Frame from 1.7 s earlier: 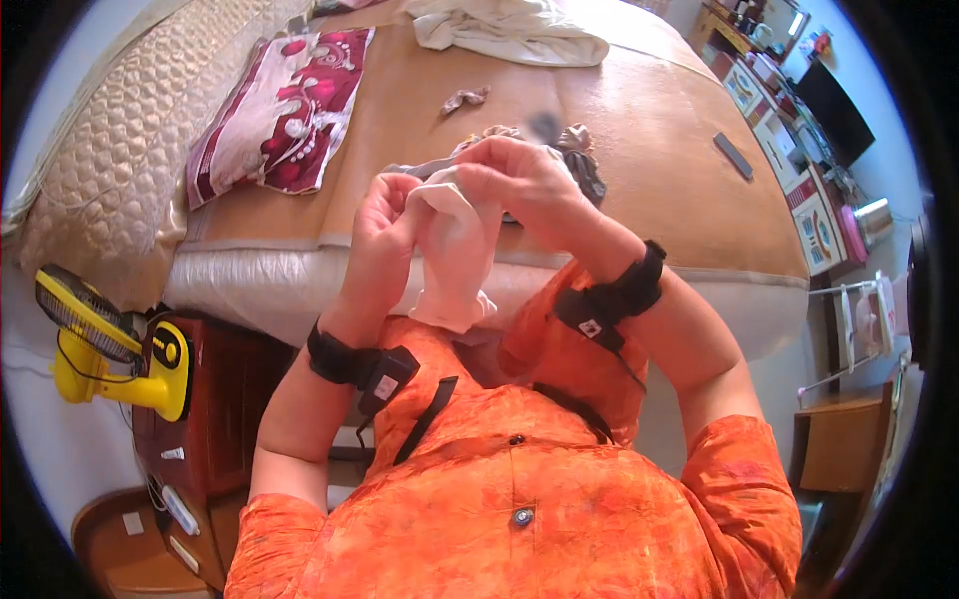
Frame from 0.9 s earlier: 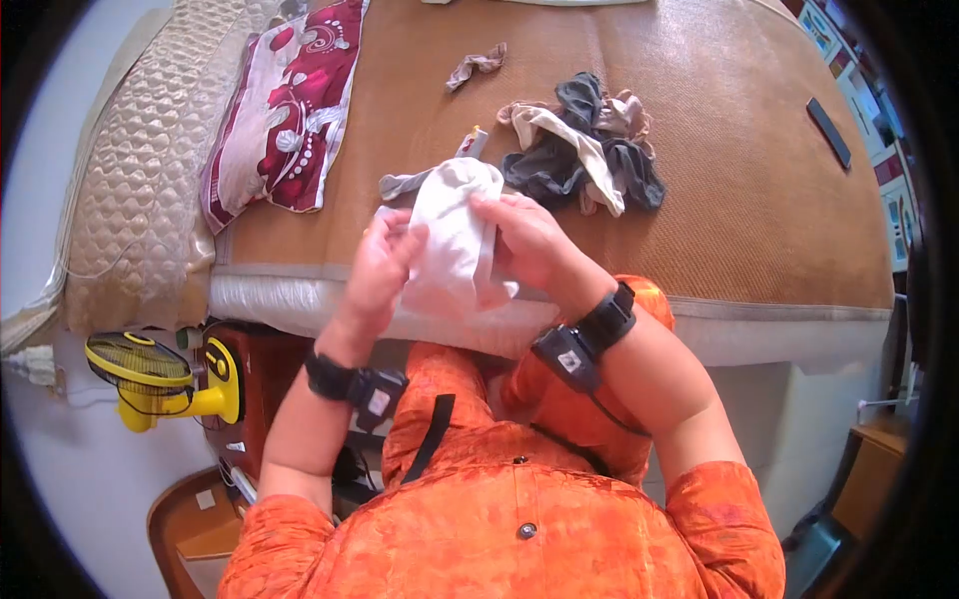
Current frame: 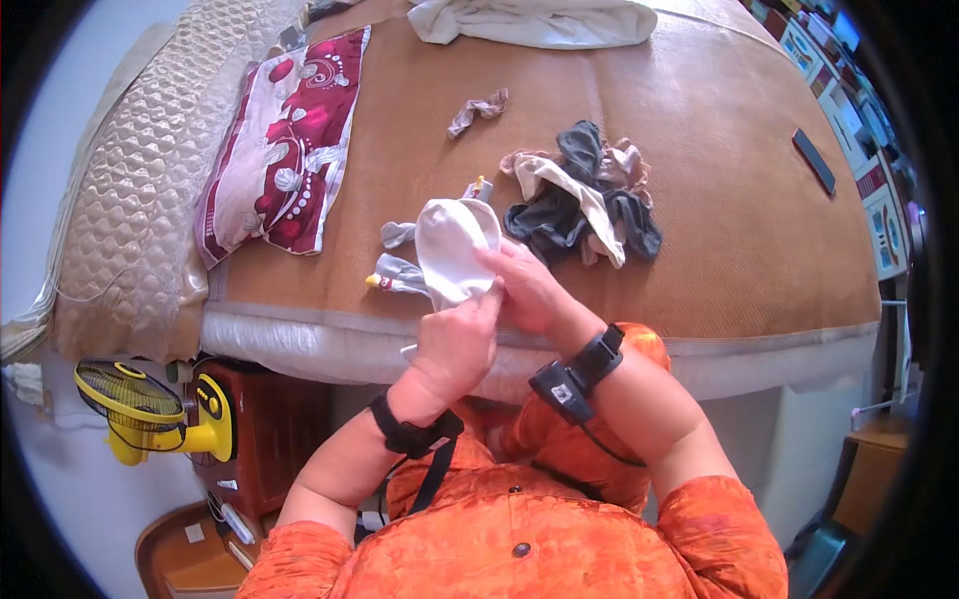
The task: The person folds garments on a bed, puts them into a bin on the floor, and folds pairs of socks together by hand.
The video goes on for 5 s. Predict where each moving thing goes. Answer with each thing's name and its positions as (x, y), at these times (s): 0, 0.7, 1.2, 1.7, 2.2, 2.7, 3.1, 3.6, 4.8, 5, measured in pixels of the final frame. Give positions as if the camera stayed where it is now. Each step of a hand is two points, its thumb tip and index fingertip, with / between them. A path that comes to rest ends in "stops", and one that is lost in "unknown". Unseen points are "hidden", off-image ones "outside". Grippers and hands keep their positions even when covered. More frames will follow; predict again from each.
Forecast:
pair of white socks: (456, 255) (443, 317) (454, 335) (454, 349) (495, 277) (514, 266) (513, 289) (492, 288) (451, 344) (438, 326)
left hand: (496, 319)/(499, 282) (385, 290)/(377, 295) (411, 294)/(415, 276) (414, 314)/(414, 299) (460, 329)/(455, 305) (489, 331)/(477, 317) (484, 310)/(473, 300) (455, 317)/(447, 313) (451, 330)/(445, 326) (435, 299)/(431, 293)
right hand: (482, 239)/(456, 239) (460, 278)/(439, 286) (453, 310)/(428, 305) (440, 334)/(424, 323) (524, 230)/(497, 220) (562, 209)/(530, 203) (560, 213)/(529, 211) (572, 205)/(546, 189) (469, 292)/(462, 293) (453, 304)/(442, 293)

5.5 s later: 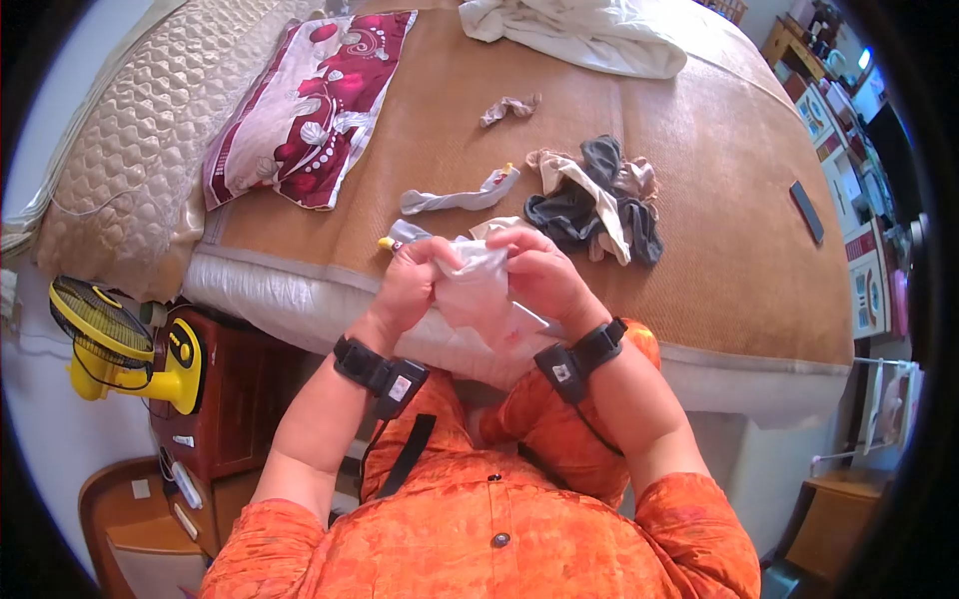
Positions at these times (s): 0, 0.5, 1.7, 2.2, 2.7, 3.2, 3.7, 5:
pair of white socks: (475, 289) (472, 289) (477, 285) (467, 265) (470, 281) (485, 273) (450, 280) (449, 265)
left hand: (454, 264)/(454, 266) (453, 260)/(463, 264) (466, 265)/(472, 251) (444, 233)/(453, 228) (447, 250)/(447, 237) (451, 273)/(461, 241) (404, 264)/(428, 250) (409, 279)/(406, 251)
right hand: (504, 259)/(488, 238) (485, 264)/(467, 262) (496, 260)/(483, 249) (488, 256)/(461, 259) (477, 277)/(468, 254) (491, 252)/(479, 248) (485, 298)/(470, 276) (486, 272)/(476, 259)

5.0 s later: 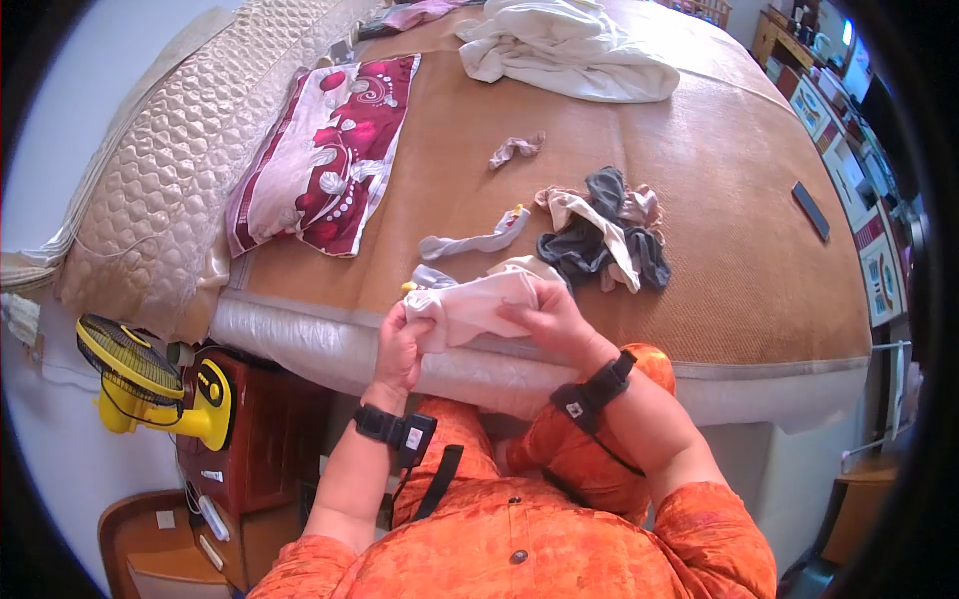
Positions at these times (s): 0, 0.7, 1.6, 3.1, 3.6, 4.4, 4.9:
pair of white socks: (469, 307) (512, 295) (528, 282) (484, 297) (477, 299) (491, 289) (484, 313)
left hand: (432, 321)/(428, 295) (495, 360)/(517, 334) (475, 326)/(487, 327) (430, 314)/(430, 318) (416, 315)/(419, 319) (418, 313)/(418, 299) (445, 328)/(440, 323)
right hand: (503, 311)/(494, 300) (508, 294)/(493, 286) (574, 232)/(542, 227) (532, 240)/(538, 254) (528, 254)/(532, 264) (567, 257)/(558, 251) (502, 333)/(494, 303)

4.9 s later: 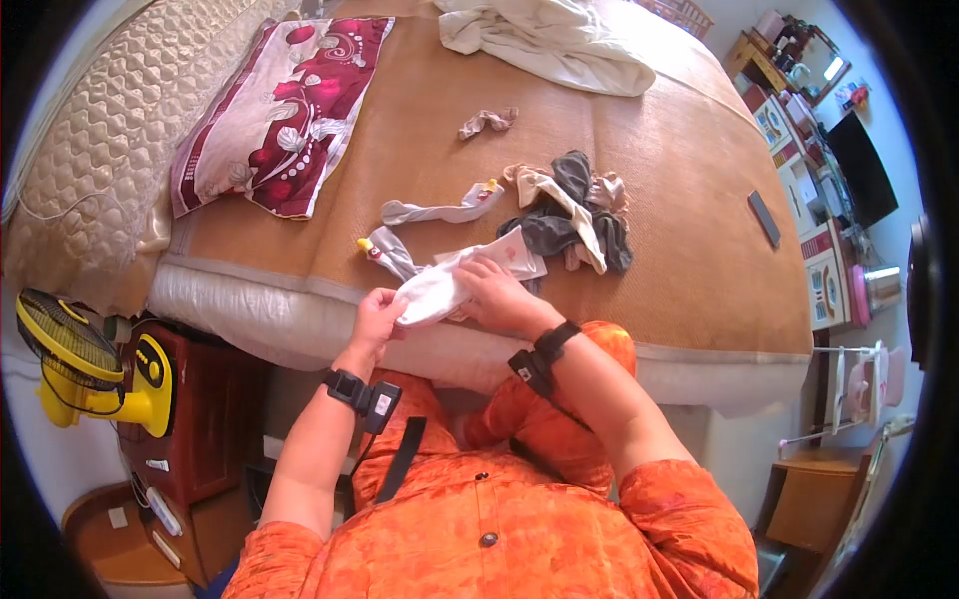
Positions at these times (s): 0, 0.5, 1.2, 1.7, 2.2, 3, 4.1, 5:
pair of white socks: (450, 285) (477, 275) (492, 289) (496, 289) (497, 281) (503, 291) (496, 300) (482, 318)
left hand: (407, 299)/(401, 294) (417, 307)/(411, 293) (457, 330)/(447, 329) (465, 318)/(468, 286) (467, 336)/(457, 307) (470, 352)/(482, 344) (482, 341)/(496, 326) (464, 310)/(466, 299)
right hand: (468, 306)/(461, 275) (437, 337)/(434, 311) (468, 344)/(469, 342) (493, 300)/(476, 301) (472, 322)/(480, 283) (498, 291)/(490, 274) (503, 291)/(481, 279) (468, 340)/(460, 318)

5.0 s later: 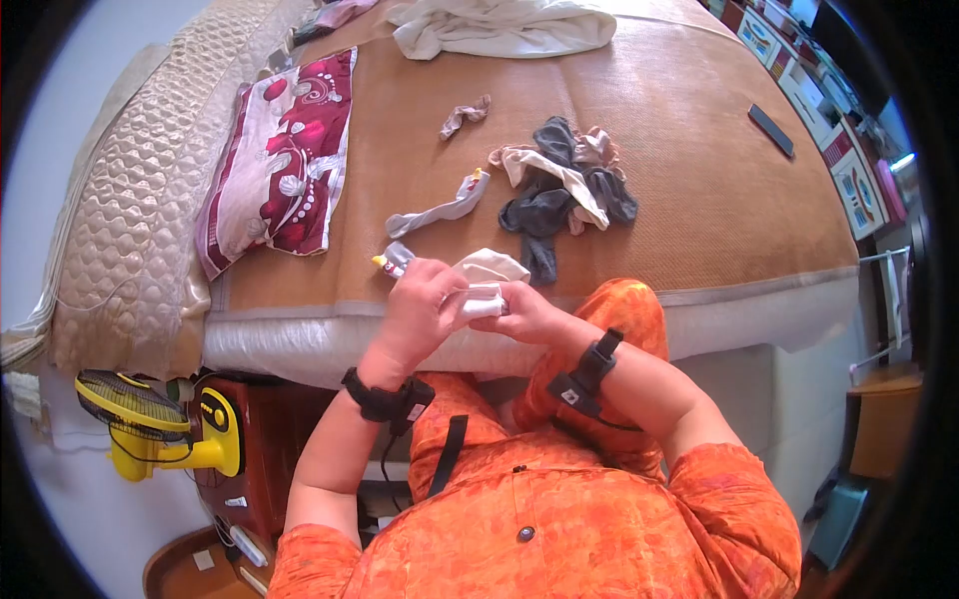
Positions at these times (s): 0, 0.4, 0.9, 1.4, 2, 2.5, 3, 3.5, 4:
pair of white socks: (481, 301) (479, 304) (480, 302) (477, 323) (468, 313) (480, 285) (361, 220) (394, 302) (472, 273)
left hand: (460, 297)/(459, 286) (467, 306)/(462, 293) (469, 314)/(462, 292) (471, 339)/(470, 315) (448, 321)/(460, 302) (466, 293)/(468, 274) (363, 190)/(367, 163) (384, 267)/(383, 247) (468, 266)/(469, 250)
right hand: (473, 325)/(464, 306) (473, 330)/(463, 295) (477, 323)/(466, 273) (477, 338)/(476, 310) (486, 334)/(485, 324) (495, 294)/(503, 294) (345, 198)/(353, 184) (364, 258)/(398, 245) (488, 271)/(485, 247)

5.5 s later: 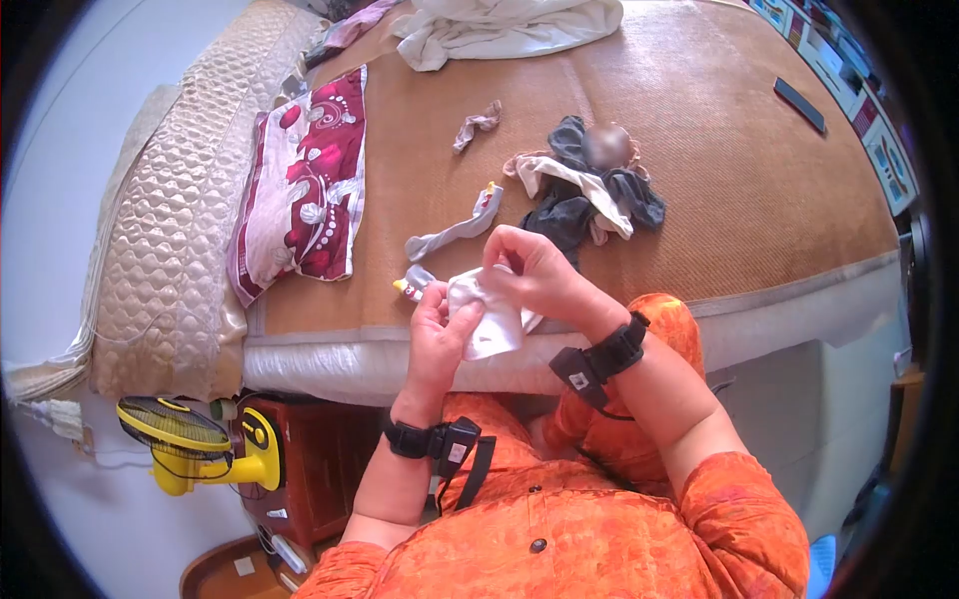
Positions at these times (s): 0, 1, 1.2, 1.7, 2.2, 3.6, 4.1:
pair of white socks: (485, 314) (477, 310) (474, 312) (474, 300) (447, 284) (468, 316) (455, 290)
left hand: (474, 297)/(466, 289) (482, 303)/(467, 304) (479, 304)/(462, 306) (469, 285)/(467, 281) (432, 275)/(448, 260) (462, 309)/(457, 296) (437, 287)/(434, 271)
right hand: (484, 280)/(491, 274) (490, 284)/(487, 275) (489, 285)/(491, 278) (483, 273)/(489, 267) (477, 286)/(470, 283) (479, 296)/(498, 288) (490, 278)/(500, 272)

